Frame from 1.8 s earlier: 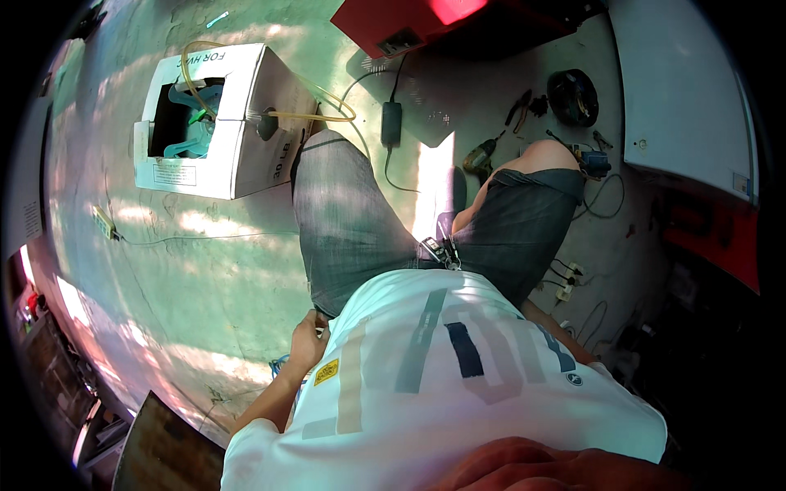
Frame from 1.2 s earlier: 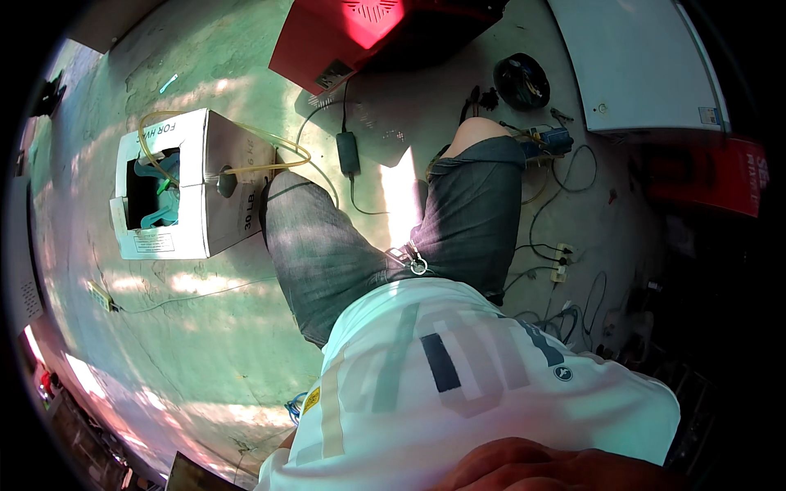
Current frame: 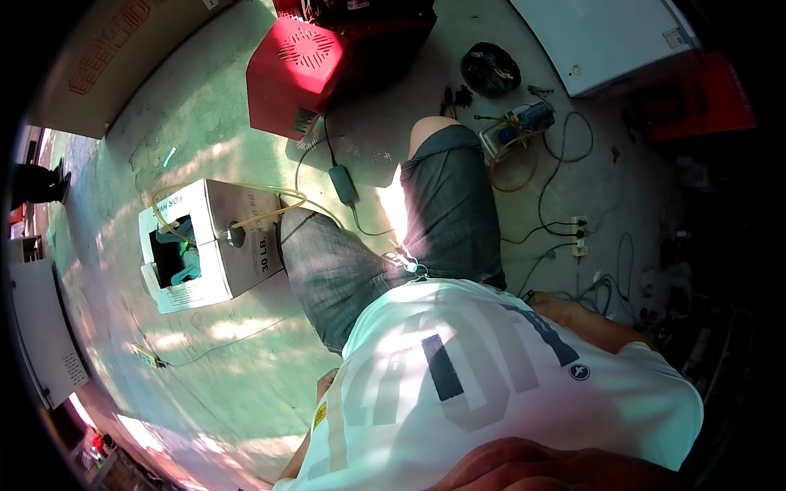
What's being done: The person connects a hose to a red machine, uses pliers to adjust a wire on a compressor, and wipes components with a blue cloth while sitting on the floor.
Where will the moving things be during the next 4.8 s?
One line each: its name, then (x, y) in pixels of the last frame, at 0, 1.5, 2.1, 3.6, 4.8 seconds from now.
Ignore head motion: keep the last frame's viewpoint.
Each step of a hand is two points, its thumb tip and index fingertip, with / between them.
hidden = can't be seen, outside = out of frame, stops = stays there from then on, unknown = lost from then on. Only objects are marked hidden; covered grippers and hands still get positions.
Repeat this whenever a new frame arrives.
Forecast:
left hand: (342, 363)/(346, 367) (399, 298)/(401, 287) (172, 130)/(173, 131) (216, 145)/(211, 150) (217, 143)/(212, 149)
right hand: (521, 314)/(524, 322) (454, 291)/(453, 288) (365, 176)/(362, 167) (395, 176)/(389, 160) (380, 156)/(394, 151)

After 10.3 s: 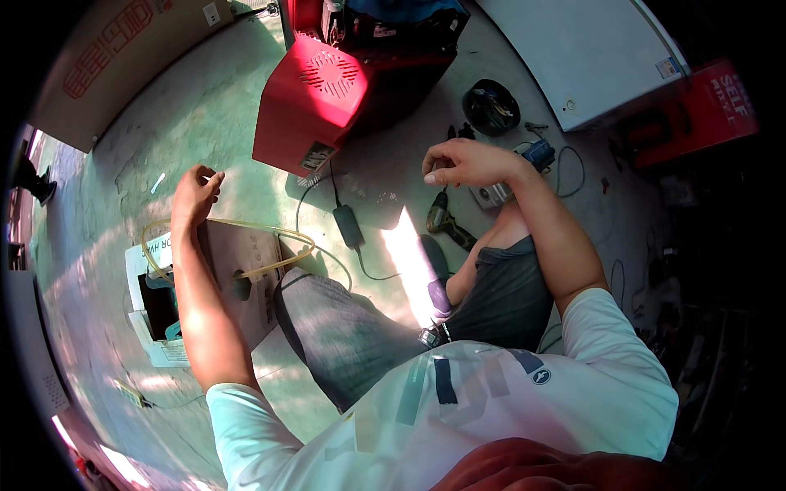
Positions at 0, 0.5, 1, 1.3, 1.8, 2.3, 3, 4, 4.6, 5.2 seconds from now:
right hand: (430, 179)/(434, 175) (430, 175)/(430, 167) (430, 174)/(430, 167) (431, 173)/(430, 167) (433, 173)/(432, 166) (418, 114)/(418, 109) (365, 55)/(373, 49) (358, 16)/(367, 8) (356, 23)/(376, 14) (350, 23)/(373, 11)

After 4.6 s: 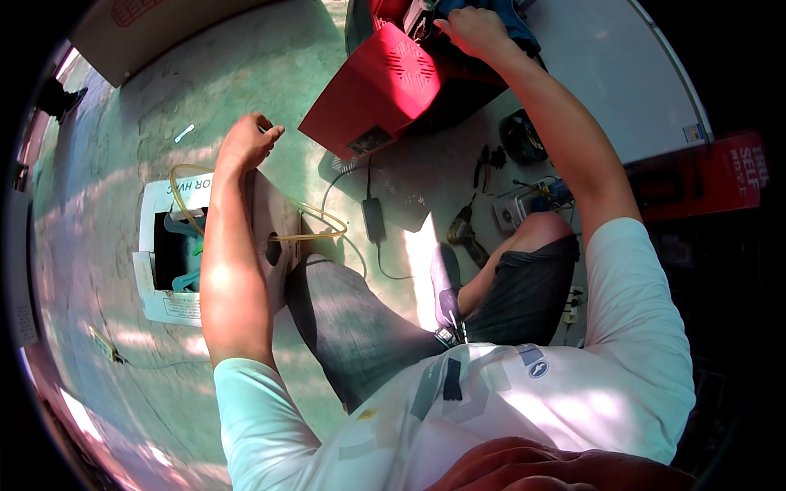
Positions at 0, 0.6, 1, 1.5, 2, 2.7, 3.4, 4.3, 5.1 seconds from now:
left hand: (281, 128)/(269, 134) (282, 127)/(270, 132) (282, 127)/(270, 133) (283, 126)/(270, 132) (282, 127)/(270, 132) (282, 127)/(270, 132) (270, 131)/(259, 136) (252, 139)/(240, 145) (250, 134)/(240, 143)
right hand: (439, 27)/(458, 25) (434, 26)/(456, 22) (437, 26)/(456, 21) (438, 25)/(457, 23) (439, 25)/(455, 25) (438, 26)/(456, 28) (439, 50)/(463, 48) (466, 220)/(473, 212) (466, 184)/(474, 185)

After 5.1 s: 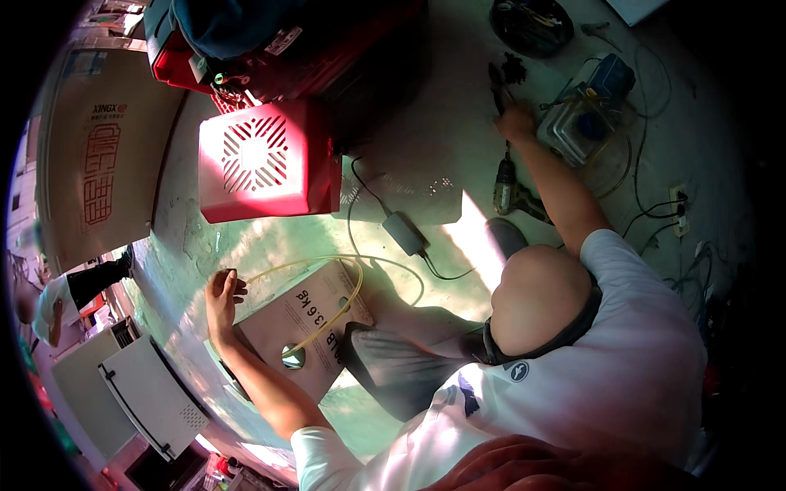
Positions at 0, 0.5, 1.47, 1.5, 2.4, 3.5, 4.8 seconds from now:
black-handled pliers: (502, 95) (491, 125) (295, 102) (294, 101) (286, 93) (284, 93) (275, 89)
left hand: (232, 270)/(236, 273) (233, 264)/(236, 266) (165, 51)/(152, 47) (166, 52)/(153, 46) (164, 49)/(159, 45) (163, 51)/(158, 47) (176, 47)/(172, 31)
right hand: (497, 117)/(508, 110) (480, 152)/(479, 158) (311, 104)/(300, 134) (311, 103)/(300, 132) (303, 82)/(296, 114) (318, 91)/(282, 108) (287, 82)/(281, 106)

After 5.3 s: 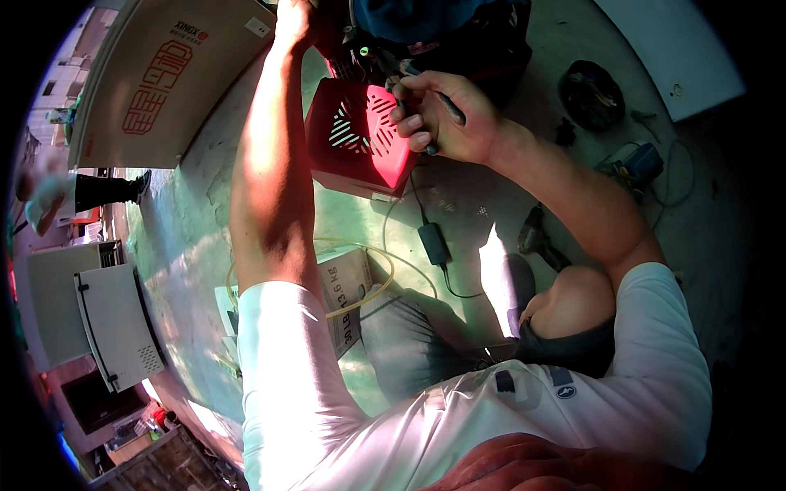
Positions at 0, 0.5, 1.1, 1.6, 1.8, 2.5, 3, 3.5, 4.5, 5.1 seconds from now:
black-handled pliers: (413, 83) (403, 86) (398, 83) (499, 158) (542, 198) hidden hidden hidden hidden hidden
left hand: outside outside outside outside (286, 15)/(269, 2) (259, 216)/(239, 207) (274, 219)/(251, 208) (277, 219)/(253, 207) (280, 219)/(258, 208) (282, 214)/(260, 203)
right hand: (409, 80)/(401, 95) (387, 74)/(386, 91) (381, 72)/(381, 91) (521, 191)/(489, 177) (533, 221)/(531, 216) (380, 5)/outside outside outside outside outside

